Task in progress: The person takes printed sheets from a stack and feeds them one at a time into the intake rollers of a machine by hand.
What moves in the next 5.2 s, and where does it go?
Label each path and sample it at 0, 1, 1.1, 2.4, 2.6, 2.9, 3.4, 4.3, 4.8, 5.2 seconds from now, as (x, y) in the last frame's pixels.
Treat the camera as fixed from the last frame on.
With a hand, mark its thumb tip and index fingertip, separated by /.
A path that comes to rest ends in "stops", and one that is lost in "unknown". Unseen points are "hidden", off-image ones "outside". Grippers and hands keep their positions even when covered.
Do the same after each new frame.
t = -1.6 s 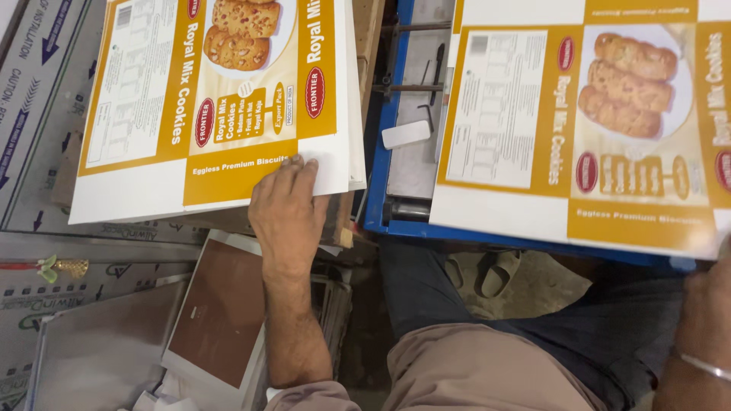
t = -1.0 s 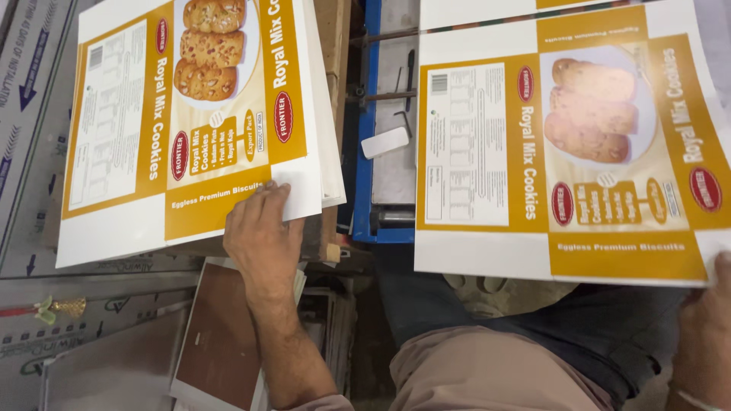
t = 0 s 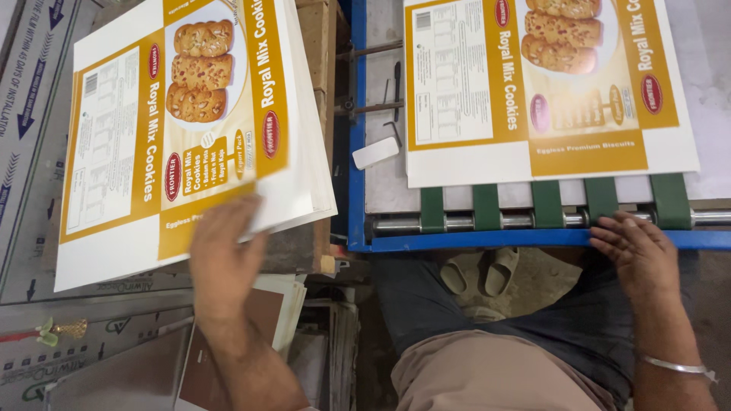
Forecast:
printed cookie box sheet: (177, 131) (505, 104) (527, 100) (542, 105) (555, 62) stops
printed cookie box sheet: hidden (176, 127) (176, 127) (176, 127) (179, 125) (179, 133) (262, 140) (551, 90) (556, 154) (552, 123)
left hand: (258, 226)/(247, 194) (304, 213)/(275, 183) (301, 215)/(276, 188) (291, 224)/(273, 195) (285, 229)/(270, 197) (264, 226)/(254, 196) (386, 231)/(375, 199) (302, 217)/(285, 190) (299, 217)/(286, 195) (295, 220)/(283, 198)
right hand: (628, 221)/(617, 215) (670, 181)/(689, 160) (685, 179)/(691, 159) (665, 205)/(663, 196) (656, 214)/(646, 209) (622, 220)/(610, 214) (497, 223)/(476, 202) (711, 171)/(698, 153) (713, 263)/(706, 248) (703, 213)/(704, 197)

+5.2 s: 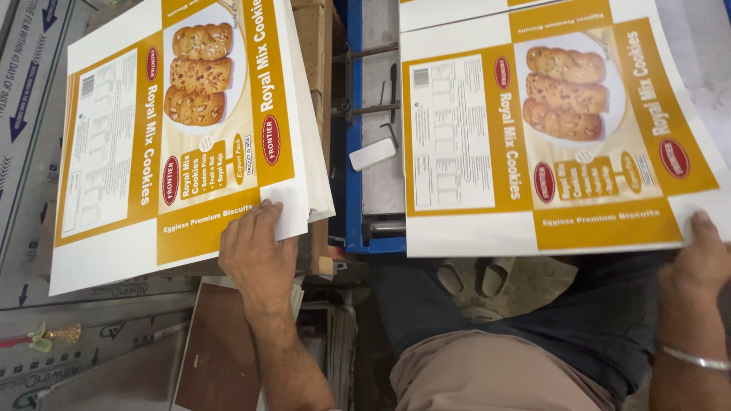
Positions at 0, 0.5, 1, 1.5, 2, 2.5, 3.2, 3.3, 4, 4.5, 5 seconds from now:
printed cookie box sheet: (546, 128) (540, 73) (540, 73) (540, 73) (540, 73) (540, 73) hidden hidden hidden hidden hidden
printed cookie box sheet: (177, 131) (181, 143) (169, 135) (357, 122) (539, 110) (554, 155) (542, 117) (545, 108) (547, 70) stops
printed cookie box sheet: hidden hidden (184, 130) (184, 130) (184, 130) (184, 130) (184, 130) (184, 130) (233, 144) (440, 112) (557, 110)
left hand: (290, 227)/(278, 205) (286, 232)/(274, 209) (235, 229)/(228, 202) (454, 274)/(431, 222) (299, 222)/(286, 197) (294, 219)/(280, 198) (290, 219)/(278, 206) (293, 220)/(278, 206) (353, 234)/(349, 201) (377, 237)/(336, 194) (303, 216)/(287, 193)
right hand: (697, 215)/(697, 200) (630, 211)/(618, 206) (583, 209)/(570, 200) (501, 201)/(496, 180) (687, 179)/(713, 172) (700, 268)/(706, 251) (658, 197)/(659, 187) (651, 198)/(642, 193) (532, 227)/(508, 210) (631, 173)/(632, 154) (689, 202)/(681, 187)

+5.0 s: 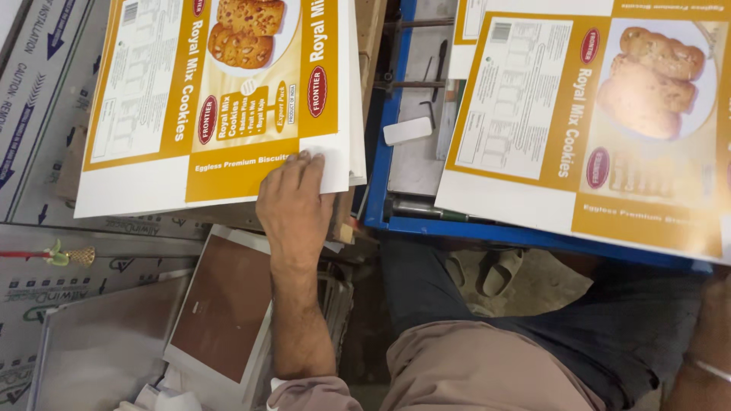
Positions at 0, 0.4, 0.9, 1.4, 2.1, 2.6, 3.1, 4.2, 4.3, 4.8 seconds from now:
printed cookie box sheet: (605, 120) (583, 173) (586, 143) (594, 97) (600, 46) (600, 46) (600, 46) hidden hidden hidden
printed cookie box sheet: (215, 74) (215, 74) (215, 74) (215, 74) (313, 104) (502, 101) (603, 139) (602, 122) (602, 114) (638, 70)
printed cookie box sheet: hidden hidden hidden hidden (217, 69) (217, 69) (217, 69) (217, 69) (223, 72) (277, 87)
left hand: (330, 182)/(319, 155) (322, 187)/(313, 158) (319, 189)/(311, 160) (321, 192)/(308, 162) (413, 217)/(416, 181) (378, 217)/(347, 171) (330, 190)/(315, 159) (320, 193)/(311, 165) (320, 196)/(310, 165) (376, 198)/(378, 159)
right hand: (725, 238)/(719, 222) outside/(723, 295) outside/(725, 241) (684, 204)/(677, 195) (543, 230)/(519, 208) (667, 200)/(689, 176) (729, 273)/(710, 249) (697, 244)/(692, 236) (692, 247)/(682, 241) (595, 232)/(574, 217)

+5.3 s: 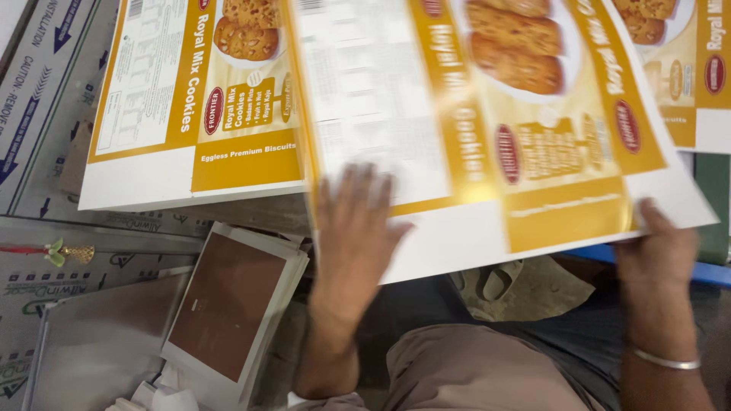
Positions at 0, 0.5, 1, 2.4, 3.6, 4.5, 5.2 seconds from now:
printed cookie box sheet: (480, 103) (613, 119) (590, 186) (593, 83) (593, 83) (593, 83) hidden
printed cookie box sheet: (211, 69) (211, 69) (211, 69) (230, 65) (608, 114) (615, 148) (650, 65)
left hand: (414, 224)/(390, 176) (332, 182)/(325, 154) (328, 181)/(322, 154) (282, 166)/(281, 136) (334, 177)/(323, 148) (328, 182)/(319, 154) (316, 183)/(307, 153)
right hand: (644, 199)/(655, 172) (724, 228)/(717, 210) (720, 327)/(701, 313) (626, 250)/(611, 242) (718, 232)/(728, 221) (712, 279)/(721, 275) (640, 253)/(625, 247)

